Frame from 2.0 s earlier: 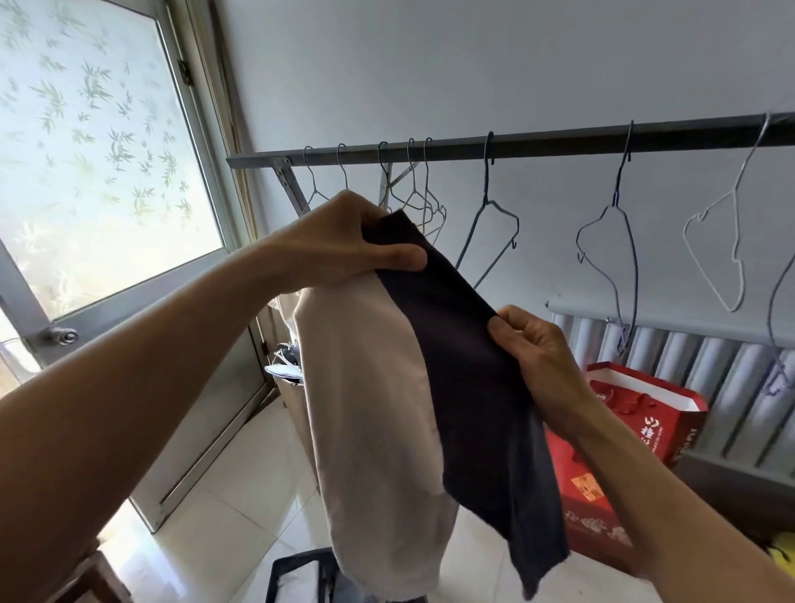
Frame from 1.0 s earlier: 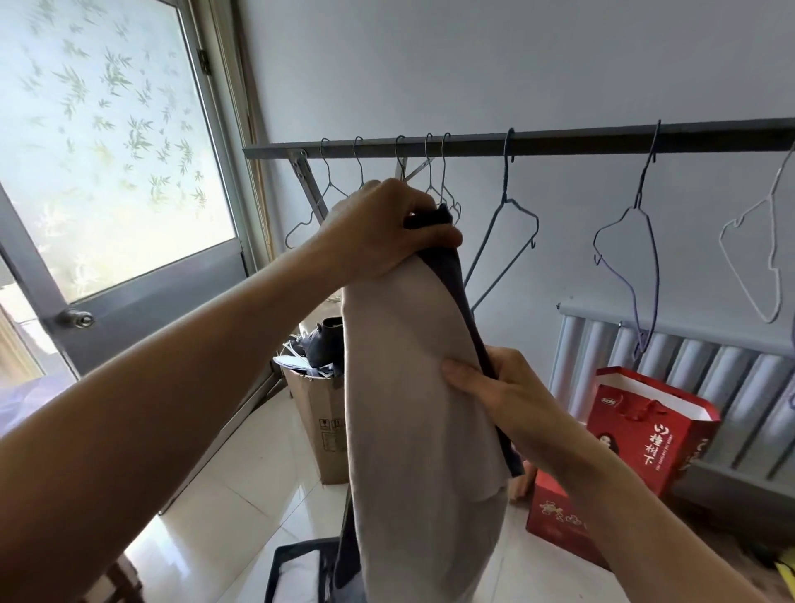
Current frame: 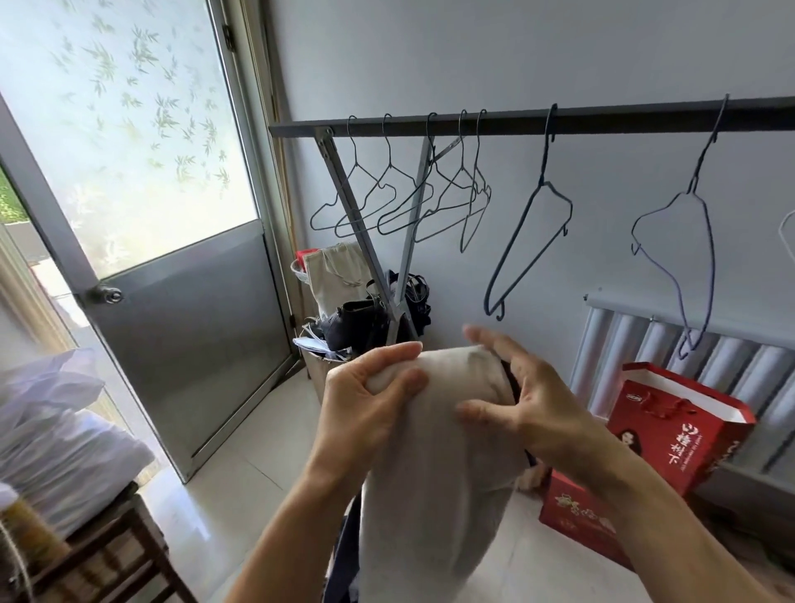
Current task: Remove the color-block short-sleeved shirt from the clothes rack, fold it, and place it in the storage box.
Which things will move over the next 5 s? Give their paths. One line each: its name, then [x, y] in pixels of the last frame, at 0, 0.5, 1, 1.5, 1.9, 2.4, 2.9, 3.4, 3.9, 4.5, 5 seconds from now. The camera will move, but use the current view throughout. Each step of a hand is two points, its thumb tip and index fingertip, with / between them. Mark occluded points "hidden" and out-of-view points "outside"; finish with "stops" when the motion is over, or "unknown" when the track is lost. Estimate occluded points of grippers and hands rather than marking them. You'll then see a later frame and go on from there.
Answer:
beige and dark color-block shirt: [435, 466] [436, 470] [467, 451] [466, 440] [463, 451] [443, 384] [427, 424] [408, 437] [337, 410] [277, 407] [312, 417]
left hand: [425, 374]/[421, 346] [407, 391]/[402, 384] [426, 389]/[430, 392] [429, 393]/[433, 404] [414, 359]/[425, 370] [420, 406]/[449, 443] [396, 411]/[396, 412] [364, 424]/[383, 404] [296, 398]/[320, 395] [266, 378]/[262, 382] [290, 393]/[284, 397]
right hand: [449, 405]/[461, 323] [460, 392]/[470, 381] [486, 325]/[475, 335] [568, 384]/[482, 374] [487, 387]/[479, 378] [463, 377]/[453, 377] [476, 396]/[439, 415] [447, 420]/[422, 436] [390, 405]/[379, 385] [309, 370]/[315, 384] [336, 393]/[338, 391]

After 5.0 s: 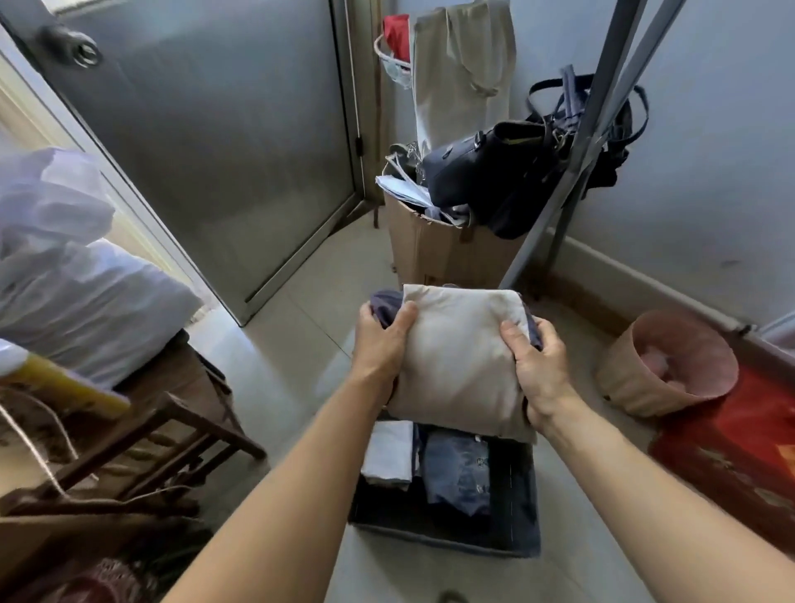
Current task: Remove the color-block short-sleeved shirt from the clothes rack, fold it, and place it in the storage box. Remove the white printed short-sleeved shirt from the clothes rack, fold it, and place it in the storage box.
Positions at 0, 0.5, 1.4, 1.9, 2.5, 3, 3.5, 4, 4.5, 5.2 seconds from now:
beige and dark color-block shirt: [460, 358] [456, 434] [456, 464] [450, 454] [450, 454] [450, 454] hidden hidden hidden hidden
left hand: [415, 301]/[397, 301] [425, 412]/[438, 408] [434, 461]/[431, 435] [483, 455]/[484, 448] [638, 504]/[649, 500] outside unknown
right hand: [504, 319]/[509, 316] [482, 411]/[487, 410] [479, 463]/[491, 457] [508, 452]/[502, 451] [678, 529]/[662, 520] outside unknown

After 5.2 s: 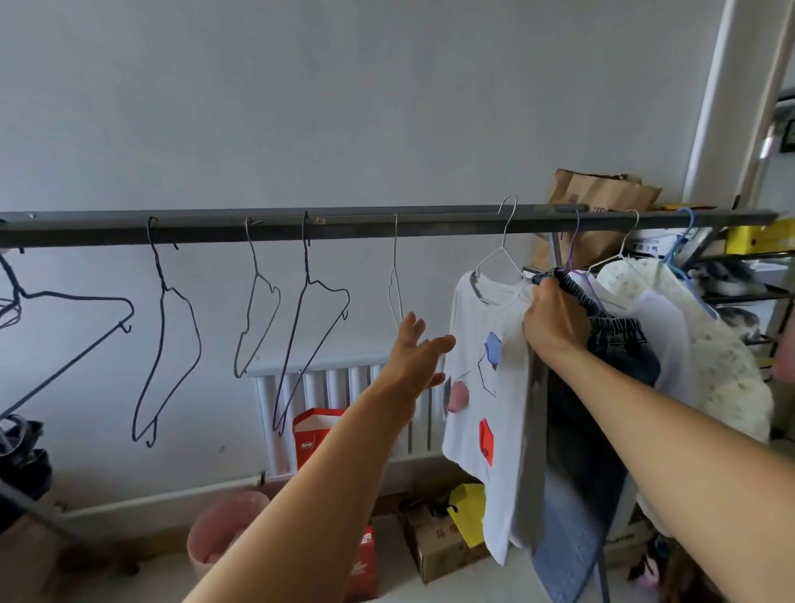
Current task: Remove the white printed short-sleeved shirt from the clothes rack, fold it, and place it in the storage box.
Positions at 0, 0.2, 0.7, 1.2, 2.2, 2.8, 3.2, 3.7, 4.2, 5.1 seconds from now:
white printed shirt: [494, 398] [494, 385] [529, 464] [500, 506] [407, 502] [320, 539] [376, 546] [390, 509] [321, 490] [284, 529]
white wire hanger: [502, 254] [495, 236] [476, 304] [467, 320] [326, 338] [378, 384] [424, 394] [528, 378] [464, 269] [441, 283]
left hand: [450, 338]/[415, 310] [438, 342]/[402, 311] [407, 365]/[406, 342] [383, 390]/[388, 395] [266, 361]/[260, 384] [319, 402]/[314, 424] [319, 401]/[317, 419] [355, 375]/[358, 391] [341, 359]/[341, 370] [250, 379]/[250, 387]
right hand: [544, 294]/[546, 294] [556, 272]/[553, 286] [584, 324]/[574, 340] [584, 362]/[571, 374] [532, 365]/[524, 378] [485, 378]/[491, 408] [503, 415]/[506, 416] [617, 388]/[621, 390] [516, 269]/[518, 287] [252, 410]/[248, 421]

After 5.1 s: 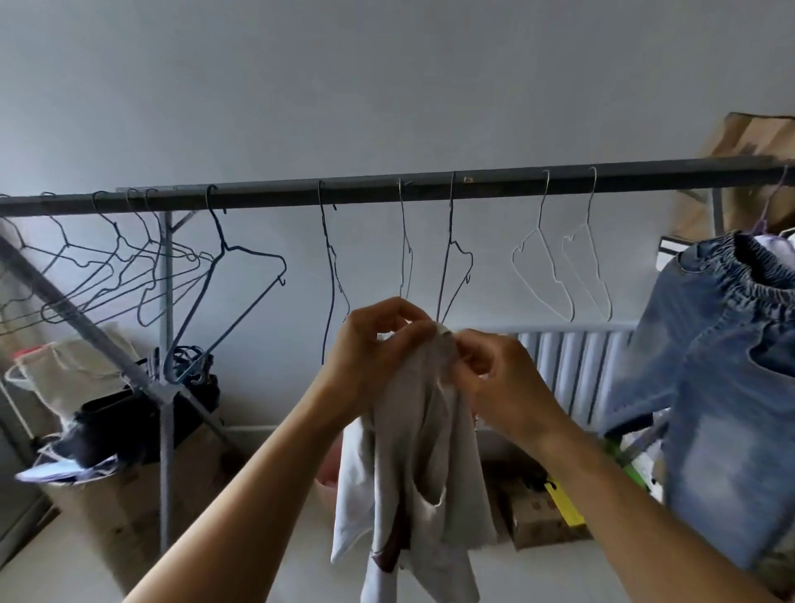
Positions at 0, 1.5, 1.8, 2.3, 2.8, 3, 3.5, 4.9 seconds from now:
white printed shirt: [416, 466] [183, 516] [188, 539] [188, 530] [208, 552] [196, 571] [172, 524] [162, 495]
left hand: [429, 323]/[433, 329] [94, 393]/[101, 407] [87, 388]/[93, 401] [103, 386]/[103, 411] [190, 387]/[197, 404] [154, 377]/[201, 398] [163, 399]/[204, 399] [155, 311]/[178, 357]
right hand: [433, 350]/[427, 360] [291, 383]/[296, 400] [268, 410]/[279, 409] [273, 375]/[282, 398] [195, 382]/[201, 397] [177, 383]/[194, 400] [205, 392]/[197, 406] [241, 350]/[227, 373]

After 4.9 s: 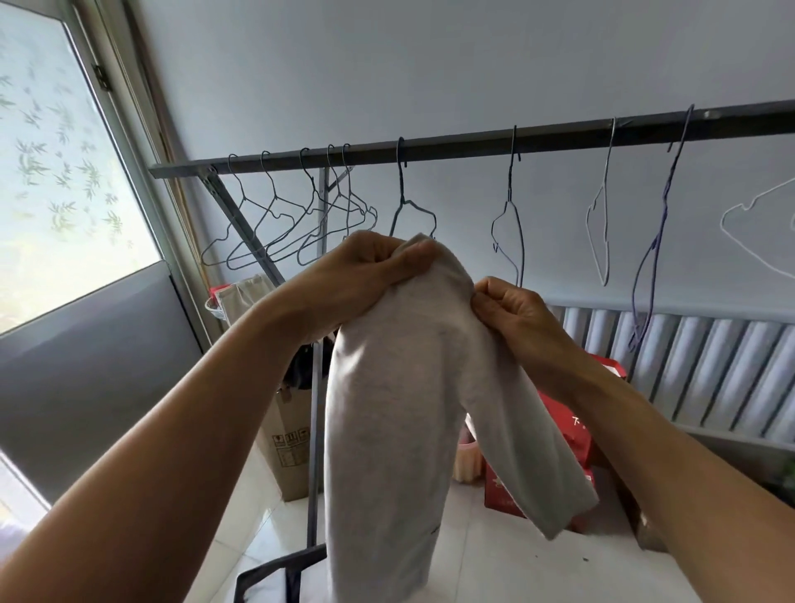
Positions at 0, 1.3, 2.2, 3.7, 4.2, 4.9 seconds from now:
white printed shirt: [416, 410] [441, 452] [430, 445] [378, 404] [268, 435] [240, 477]
left hand: [439, 244]/[424, 292] [428, 384]/[407, 341] [393, 320]/[363, 288] [351, 386]/[371, 393] [226, 420]/[257, 421] [215, 449]/[234, 470]
right hand: [467, 293]/[459, 312] [441, 324]/[431, 335] [436, 339]/[434, 334] [405, 371]/[373, 388] [296, 427]/[299, 421] [246, 461]/[250, 467]

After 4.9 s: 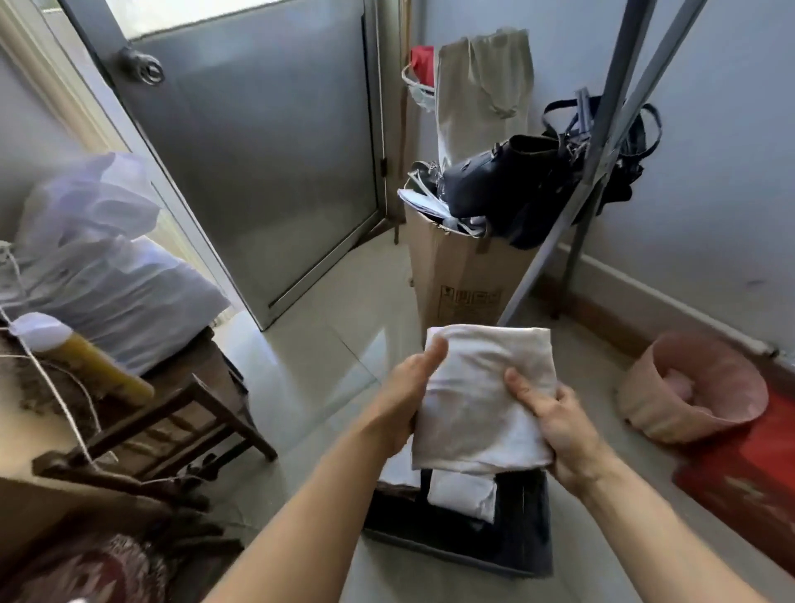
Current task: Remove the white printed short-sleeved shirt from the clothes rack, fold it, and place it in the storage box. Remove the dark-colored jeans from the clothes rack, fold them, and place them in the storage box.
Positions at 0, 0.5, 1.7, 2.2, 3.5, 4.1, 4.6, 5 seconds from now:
white printed shirt: [484, 398] [415, 453] [395, 451] [395, 451] hidden hidden hidden hidden
left hand: [459, 333]/[460, 364] [394, 453]/[382, 451] [428, 446]/[434, 443] [559, 508]/[571, 504] unknown
right hand: [505, 377]/[493, 378] [435, 456]/[428, 447] [443, 439]/[434, 440] [627, 526]/[603, 518] unknown

